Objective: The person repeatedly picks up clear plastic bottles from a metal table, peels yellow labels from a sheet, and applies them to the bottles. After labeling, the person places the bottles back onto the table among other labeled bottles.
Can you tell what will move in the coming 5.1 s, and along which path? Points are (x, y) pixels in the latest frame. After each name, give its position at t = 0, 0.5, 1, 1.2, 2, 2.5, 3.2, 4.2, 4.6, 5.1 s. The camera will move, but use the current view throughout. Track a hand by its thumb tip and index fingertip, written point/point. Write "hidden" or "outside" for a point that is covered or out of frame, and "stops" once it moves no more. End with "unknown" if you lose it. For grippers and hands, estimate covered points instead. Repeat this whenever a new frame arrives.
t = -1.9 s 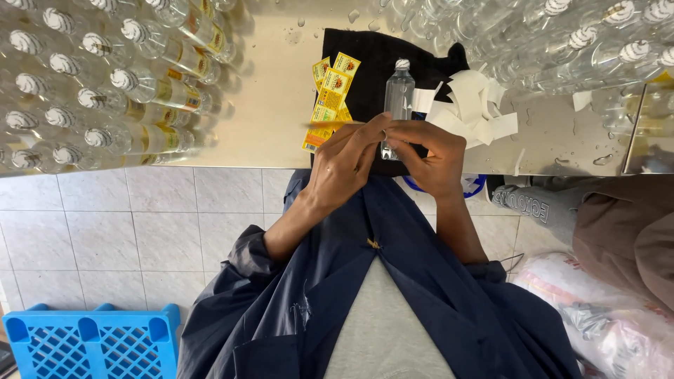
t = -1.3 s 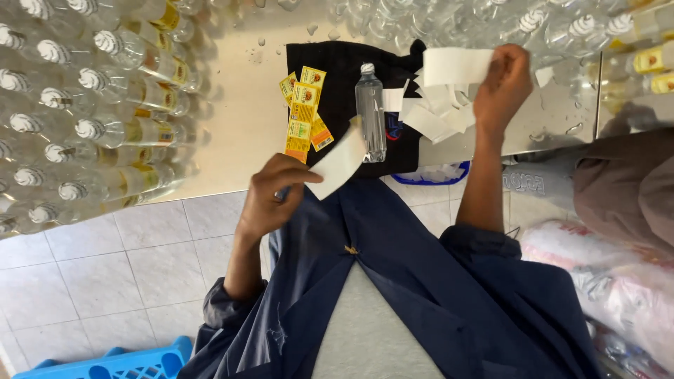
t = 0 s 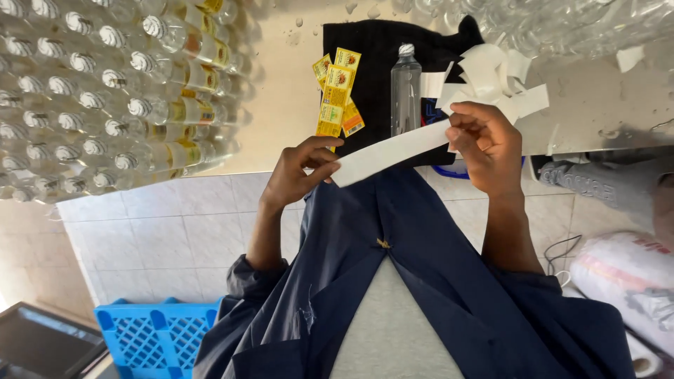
clear plastic bottle with white cap: (405, 95) (405, 95) (405, 95) (405, 95) (405, 95) (405, 95) (420, 99) (384, 143) (330, 141) (277, 125)
yellow label with white back: (392, 152) (404, 136) (408, 123) (407, 121) (406, 129) (428, 127) (425, 117) (375, 169) (333, 162) (284, 158)
left hand: (335, 167)/(340, 142) (346, 156)/(346, 148) (357, 129)/(359, 118) (367, 129)/(352, 106) (369, 133)/(367, 132) (391, 132)/(385, 125) (418, 143)/(395, 105) (383, 199)/(383, 163) (355, 170)/(343, 141) (294, 160)/(302, 135)
right hand: (450, 129)/(454, 108) (467, 138)/(456, 146) (458, 134)/(463, 128) (454, 126)/(473, 111) (448, 128)/(451, 125) (469, 127)/(473, 123) (458, 133)/(460, 127) (394, 91)/(394, 90) (314, 101)/(324, 95) (263, 85)/(273, 81)

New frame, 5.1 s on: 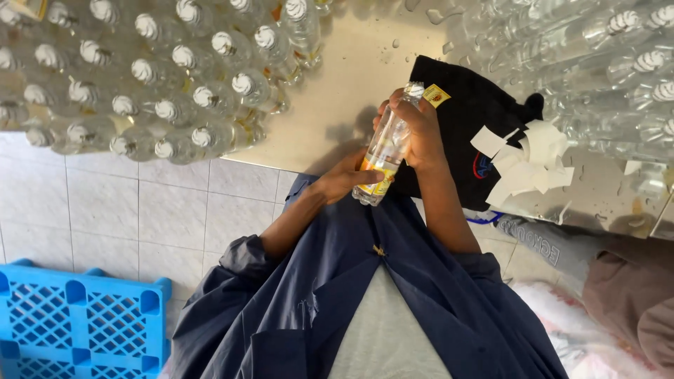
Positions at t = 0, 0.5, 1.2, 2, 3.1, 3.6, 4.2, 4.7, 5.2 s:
clear plastic bottle with white cap: (388, 145) (382, 136) (356, 24) outside stops
clear plastic bottle with white cap: hidden hidden hidden hidden (466, 146) (480, 136) stops
yellow label with white back: (376, 177) (374, 162) (348, 39) outside stops
yellow label with white back: (409, 128) (409, 128) (409, 128) (409, 128) (413, 126) (466, 168) (482, 164) (483, 153) (477, 153)
left hand: (384, 181)/(390, 157) (389, 185)/(389, 143) (330, 144)/(321, 109) (330, 147)/(332, 125) (387, 134)/(386, 133) (451, 151)/(464, 167) (460, 154)/(457, 116) (479, 178)/(495, 152) (480, 177)/(489, 155)
right hand: (390, 104)/(392, 101) (379, 97)/(384, 93) outside (426, 12)/outside (487, 94)/(486, 92) (500, 168)/(482, 145) (473, 175)/(475, 182) (484, 173)/(481, 162) (490, 166)/(489, 158)

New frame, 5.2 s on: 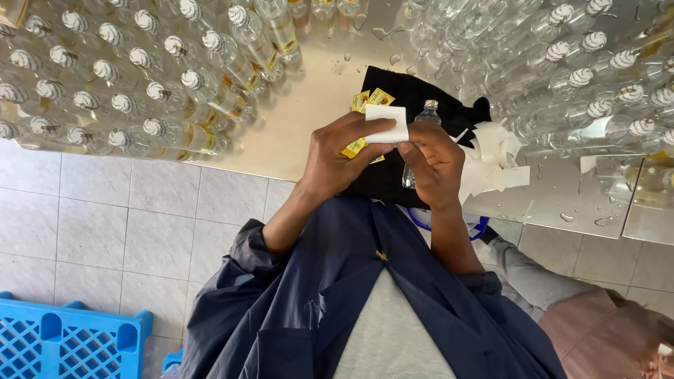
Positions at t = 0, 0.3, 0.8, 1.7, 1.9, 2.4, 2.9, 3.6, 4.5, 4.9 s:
yellow label with white back: (386, 124) (376, 121) (319, 139) (317, 187) (323, 171) (369, 90) (401, 85) (320, 66) (354, 77) (387, 128)
white backing paper strip: hidden hidden hidden hidden hidden hidden hidden (386, 114) (502, 146) hidden
left hand: (391, 146)/(392, 122) (378, 137)/(383, 123) (352, 145)/(350, 120) (343, 160)/(347, 134) (348, 152)/(342, 137) (344, 110)/(300, 61) (362, 112)/(343, 69) (309, 89)/(282, 56) (337, 108)/(313, 68) (369, 147)/(363, 105)
right hand: (404, 140)/(401, 131) (401, 130)/(406, 118) (358, 132)/(357, 122) (356, 137)/(360, 135) (355, 150)/(362, 135) (407, 159)/(406, 156) (403, 124)/(413, 104) (430, 127)/(439, 134) (510, 138)/(525, 137) (387, 124)/(383, 120)

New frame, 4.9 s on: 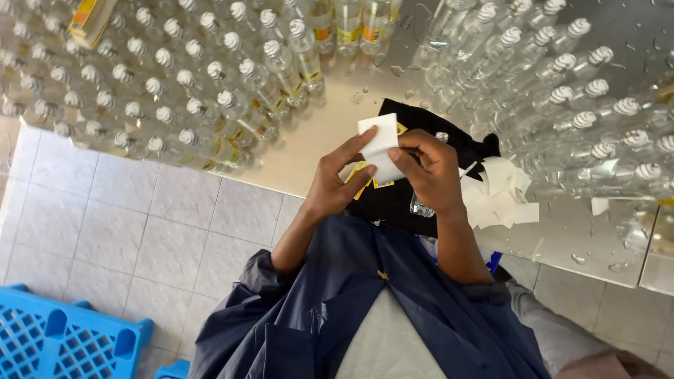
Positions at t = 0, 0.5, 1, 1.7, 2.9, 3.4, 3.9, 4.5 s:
yellow label with white back: (381, 145) (370, 145) (375, 178) (510, 252) (433, 175) (436, 166) (415, 158) (431, 172)
left hand: (375, 169)/(372, 131) (376, 156)/(371, 139) (374, 166)/(379, 163) (498, 168)/(496, 171) (415, 200)/(424, 158) (410, 193)/(429, 181) (376, 168)/(376, 160) (391, 157)/(389, 160)
right hand: (392, 150)/(389, 146) (375, 151)/(377, 150) (381, 169)/(376, 167) (521, 261)/(521, 259) (460, 165)/(458, 138) (462, 159)/(456, 161) (454, 172)/(457, 169) (476, 180)/(478, 179)

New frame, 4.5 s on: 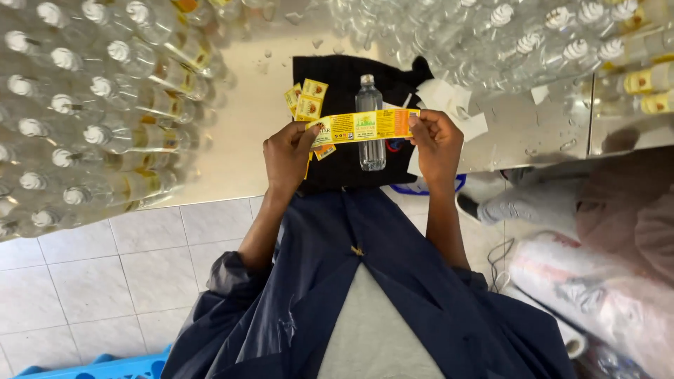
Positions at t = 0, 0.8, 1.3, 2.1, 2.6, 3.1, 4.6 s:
clear plastic bottle with white cap: (370, 123) (370, 123) (370, 123) (370, 123) (383, 115) (367, 115) (372, 129)
yellow label with white back: (363, 126) (371, 146) (374, 146) (397, 142) (405, 144) (377, 135) (357, 163)
left hand: (316, 126)/(315, 130) (337, 150)/(336, 147) (341, 150)/(341, 148) (375, 148)/(371, 128) (393, 157)/(401, 134) (383, 155)/(355, 121) (370, 181)/(343, 126)
right hand: (411, 118)/(414, 115) (409, 138)/(410, 136) (411, 138)/(413, 137) (425, 135)/(428, 134) (434, 138)/(436, 137) (450, 140)/(452, 136) (366, 107)/(380, 97)

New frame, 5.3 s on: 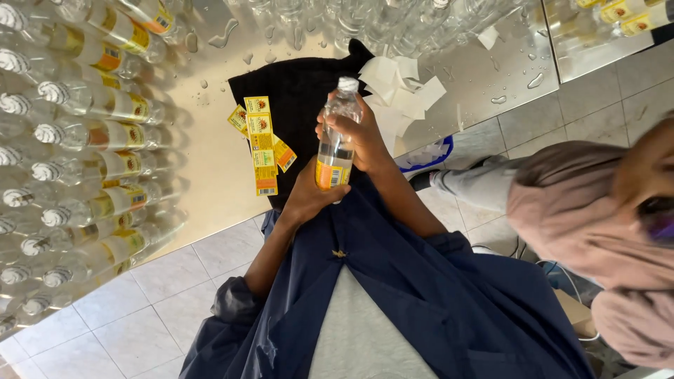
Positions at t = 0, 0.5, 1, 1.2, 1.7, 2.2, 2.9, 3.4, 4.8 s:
clear plastic bottle with white cap: (338, 139) (471, 81) (218, 87) (146, 63) hidden hidden hidden hidden hidden
clear plastic bottle with white cap: hidden hidden hidden hidden hidden hidden (327, 103) (304, 135) (304, 135)
yellow label with white back: (333, 174) (436, 93) (208, 101) (144, 87) hidden hidden hidden hidden hidden
yellow label with white back: (261, 145) (261, 145) (271, 139) (273, 140) (279, 140) (240, 156) (256, 175) (277, 219) (290, 191)
left hand: (352, 191)/(336, 165) (297, 173)/(295, 163) (265, 168)/(258, 162) (259, 171)/(266, 166) (264, 167)/(264, 166) (233, 176)/(227, 165) (262, 190)/(259, 181) (278, 218)/(271, 208) (298, 201)/(297, 193)
right hand: (326, 122)/(329, 99) (457, 63)/(525, 70) (196, 112)/(187, 71) (120, 77)/(114, 23) (195, 69)/(200, 41) outside (326, 67)/(336, 57) (327, 121)/(321, 102) (304, 201)/(296, 192)

